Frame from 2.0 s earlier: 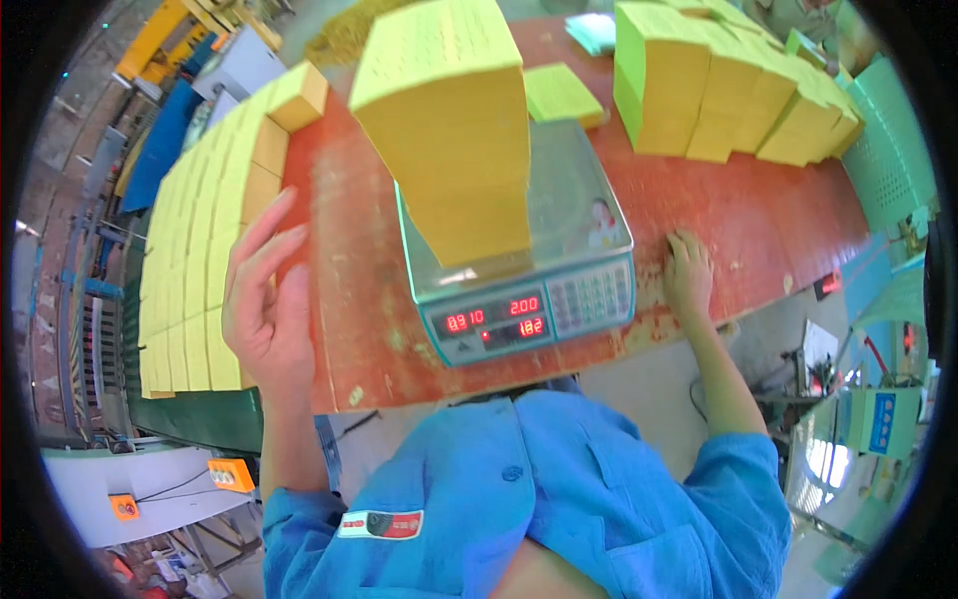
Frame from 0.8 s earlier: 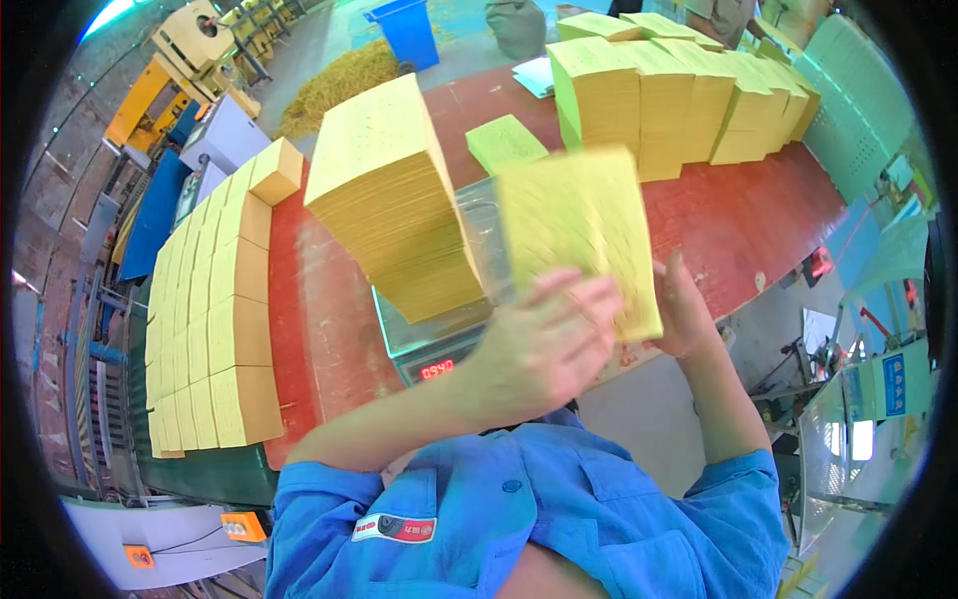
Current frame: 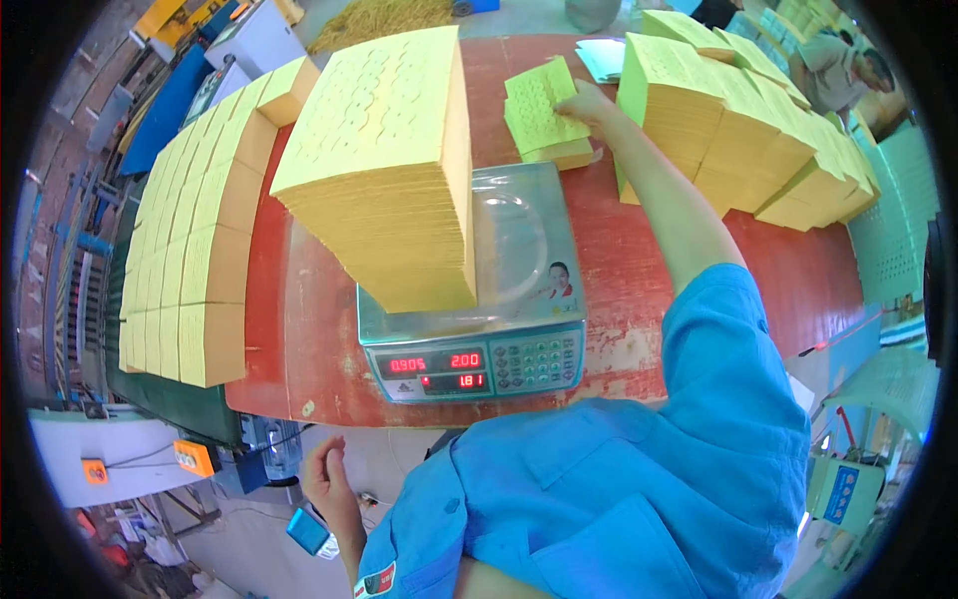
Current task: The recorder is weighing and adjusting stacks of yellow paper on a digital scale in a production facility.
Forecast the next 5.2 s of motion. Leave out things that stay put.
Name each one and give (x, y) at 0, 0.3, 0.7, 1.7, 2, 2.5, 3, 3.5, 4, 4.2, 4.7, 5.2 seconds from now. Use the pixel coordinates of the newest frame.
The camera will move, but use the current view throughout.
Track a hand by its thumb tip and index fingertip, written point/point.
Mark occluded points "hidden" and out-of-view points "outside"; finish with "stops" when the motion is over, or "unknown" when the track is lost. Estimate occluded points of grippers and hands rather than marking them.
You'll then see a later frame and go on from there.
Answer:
tall yellow paper stack: (389, 172) (389, 172) (389, 172) (373, 246) (375, 250) (416, 301) (726, 333) (728, 324) (752, 287) (729, 296) (728, 289) (718, 287)
few yellow paper sheets: (542, 99) (543, 117) (551, 128) (551, 128) (551, 128) (551, 128) (551, 128) (551, 128) (551, 128) (551, 128) (551, 128) hidden
left hand: (337, 453)/(339, 441) (330, 470)/(333, 462) (317, 454)/(323, 444) (295, 175)/(330, 181) (285, 180)/(324, 185) (275, 243)/(327, 245) (615, 337)/(637, 328) (619, 312)/(603, 292) (651, 283)/(648, 264) (662, 341)/(648, 304) (636, 284)/(637, 267) (638, 284)/(641, 261)
right hand: (555, 111)/(551, 93) (557, 123)/(552, 111) (570, 97)/(576, 60) (485, 243)/(484, 218) (444, 353)/(438, 344) (487, 365)/(463, 349) (781, 352)/(779, 346) (793, 326)/(786, 322) (779, 338)/(784, 293) (744, 352)/(764, 304) (744, 341)/(768, 297) (745, 338)/(764, 293)

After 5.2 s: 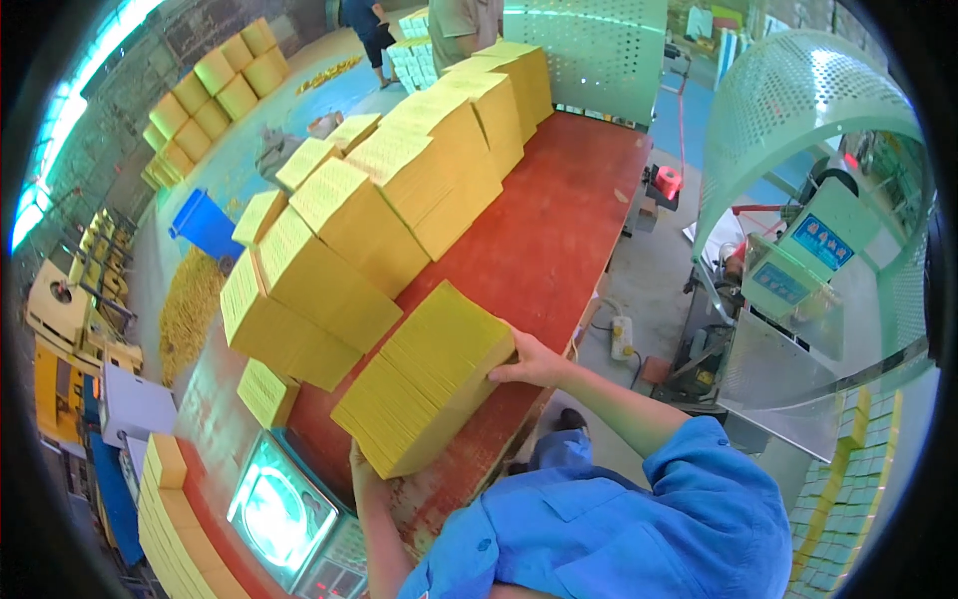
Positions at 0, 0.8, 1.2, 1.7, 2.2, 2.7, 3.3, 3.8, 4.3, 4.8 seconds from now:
tall yellow paper stack: (424, 377) (512, 222) (543, 180) (567, 126) (570, 89) (562, 91) stops
left hand: (380, 435)/(372, 415) (465, 213)/(465, 216) (515, 149)/(518, 164) (551, 96)/(552, 120) (554, 58)/(545, 78) (547, 213)/(527, 204) outside outside (151, 505)/(153, 508) (158, 451)/(158, 459)
right hand: (490, 379)/(478, 319) (556, 202)/(538, 221) (603, 181)/(607, 173) (578, 208)/(586, 192) (579, 175)/(587, 144) (591, 168)/(585, 153) (392, 591)/(382, 596) outside outside outside

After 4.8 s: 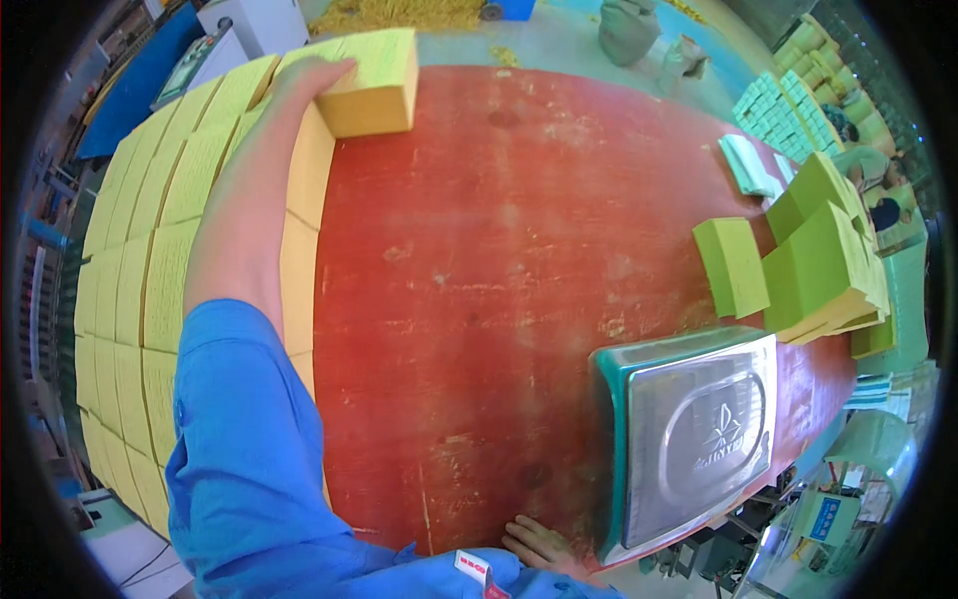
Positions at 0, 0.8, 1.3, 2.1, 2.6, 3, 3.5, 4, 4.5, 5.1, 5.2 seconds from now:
yellow paper block: (371, 82) (481, 120) (503, 274) (517, 562) (473, 585) (693, 473) (730, 426) (694, 457) stops
yellow paper block: (304, 87) (391, 113) (388, 295) (427, 439) (427, 439) (427, 439) (427, 439) (471, 475) outside outside outside
left hand: (358, 63)/(323, 72) (474, 92)/(470, 72) (466, 249)/(443, 199) (540, 563)/(540, 530) outside/(441, 595) (622, 557)/(686, 494) (561, 525)/(532, 491) (462, 504)/(431, 432) outside/(412, 573) outside outside
right hand: (517, 562)/(505, 541) (516, 533)/(511, 505) (478, 516)/(469, 501) (543, 580)/(518, 565) outside (699, 560)/(764, 539) (728, 498)/(763, 476) outside (501, 598)/(490, 554) outside/(621, 576) outside/(666, 570)

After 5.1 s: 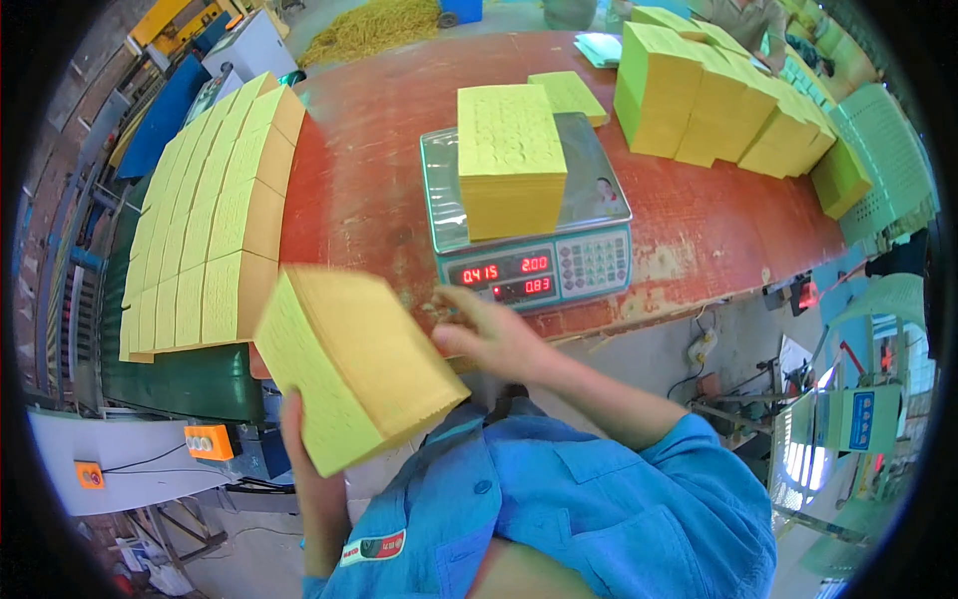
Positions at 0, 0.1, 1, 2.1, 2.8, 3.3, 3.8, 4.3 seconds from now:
yellow paper block: (356, 364) (369, 287) (503, 91) (476, 97) stops
left hand: (291, 386)/(315, 355) (272, 314)/(306, 284) (472, 39)/(480, 63) (331, 289)/(309, 270) unknown
right hand: (437, 332)/(438, 289) (467, 278)/(458, 258) (558, 103)/(545, 116) (691, 214)/(699, 198) (690, 253)/(699, 234) (691, 266)/(700, 248) (695, 272)/(702, 252) (698, 274)/(705, 253)

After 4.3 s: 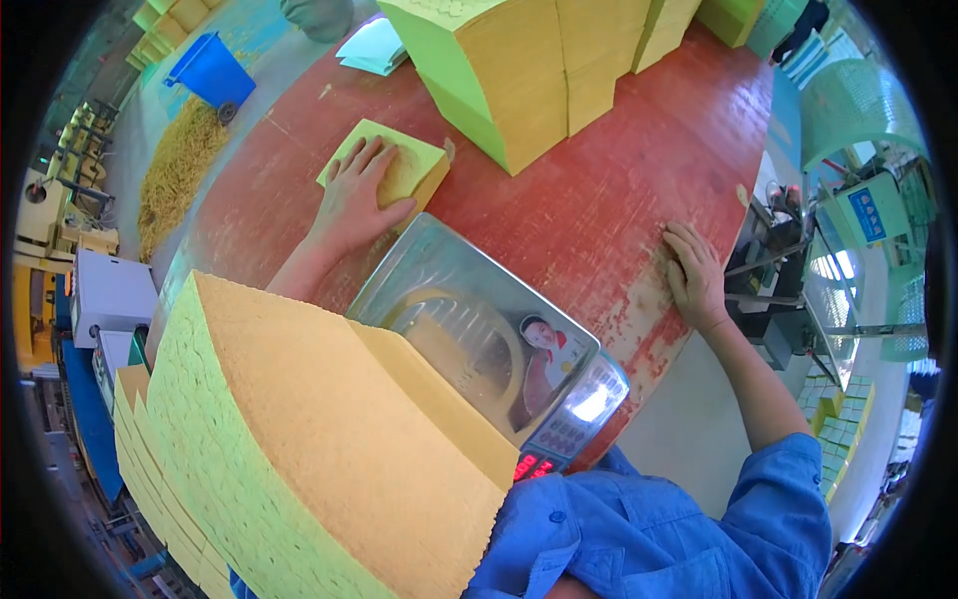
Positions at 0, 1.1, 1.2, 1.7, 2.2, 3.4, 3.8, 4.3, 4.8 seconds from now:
small yellow paper bundle: hidden hidden hidden (444, 147) (366, 170) (689, 284) (699, 239) (662, 249) (693, 273)
left hand: (408, 207)/(392, 148) (358, 590)/(347, 589) outside (446, 580)/(429, 576) (564, 588)/(557, 590) (645, 289)/(643, 262) (675, 283)/(662, 250) (647, 290)/(632, 257) (666, 318)/(651, 303)
right hand: (677, 266)/(672, 235) (661, 278)/(657, 249) (657, 289)/(651, 262) (623, 283)/(614, 269) (404, 188)/(395, 179) (721, 292)/(714, 275) (708, 242)/(692, 206) (678, 249)/(670, 226) (717, 264)/(702, 249)

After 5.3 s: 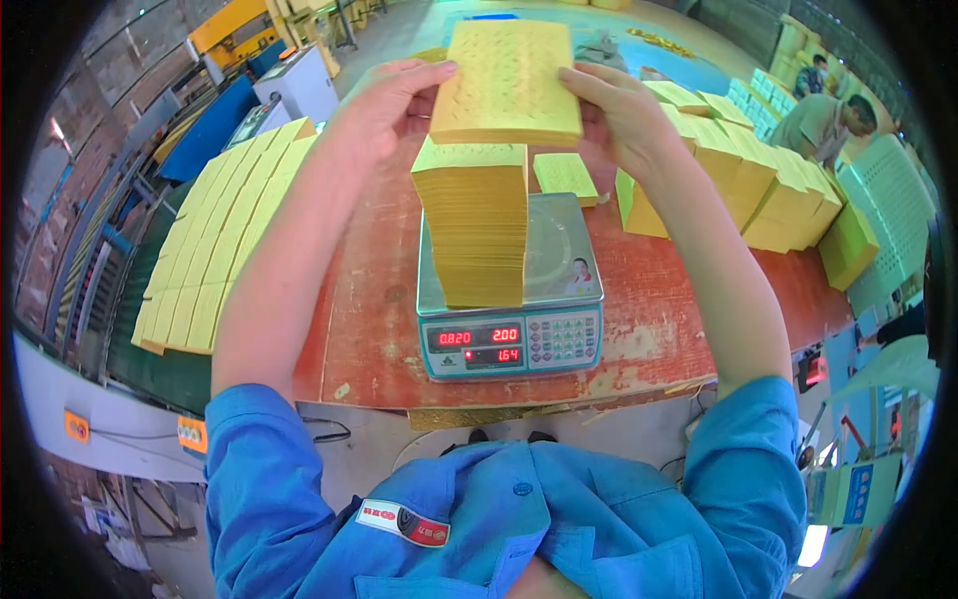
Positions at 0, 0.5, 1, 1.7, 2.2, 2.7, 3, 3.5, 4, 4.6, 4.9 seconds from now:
small yellow paper bundle: (506, 82) (481, 119) (490, 125) (437, 139) stops
thin yellow paper bundle: (564, 174) (564, 174) (564, 174) (564, 174) (564, 174) (564, 174) (564, 174) (564, 174) (561, 176) (558, 161) (594, 184)
left hand: (458, 70)/(460, 82) (441, 113)/(443, 121) (448, 119)/(448, 125) (363, 184)/(367, 189) (357, 354)/(346, 331) (354, 353)/(345, 330) (355, 301)/(355, 281) (562, 323)/(577, 311) (448, 383)/(457, 371) (478, 358)/(484, 349) (565, 282)/(592, 290)
right hand: (568, 75)/(554, 77) (519, 108)/(520, 114) (521, 115)/(525, 119) (628, 177)/(621, 181) (687, 336)/(696, 322) (687, 337)/(696, 325) (687, 339)/(697, 326) (655, 304)/(656, 298) (573, 202)/(570, 196) (575, 175)/(573, 176) (625, 209)/(626, 203)

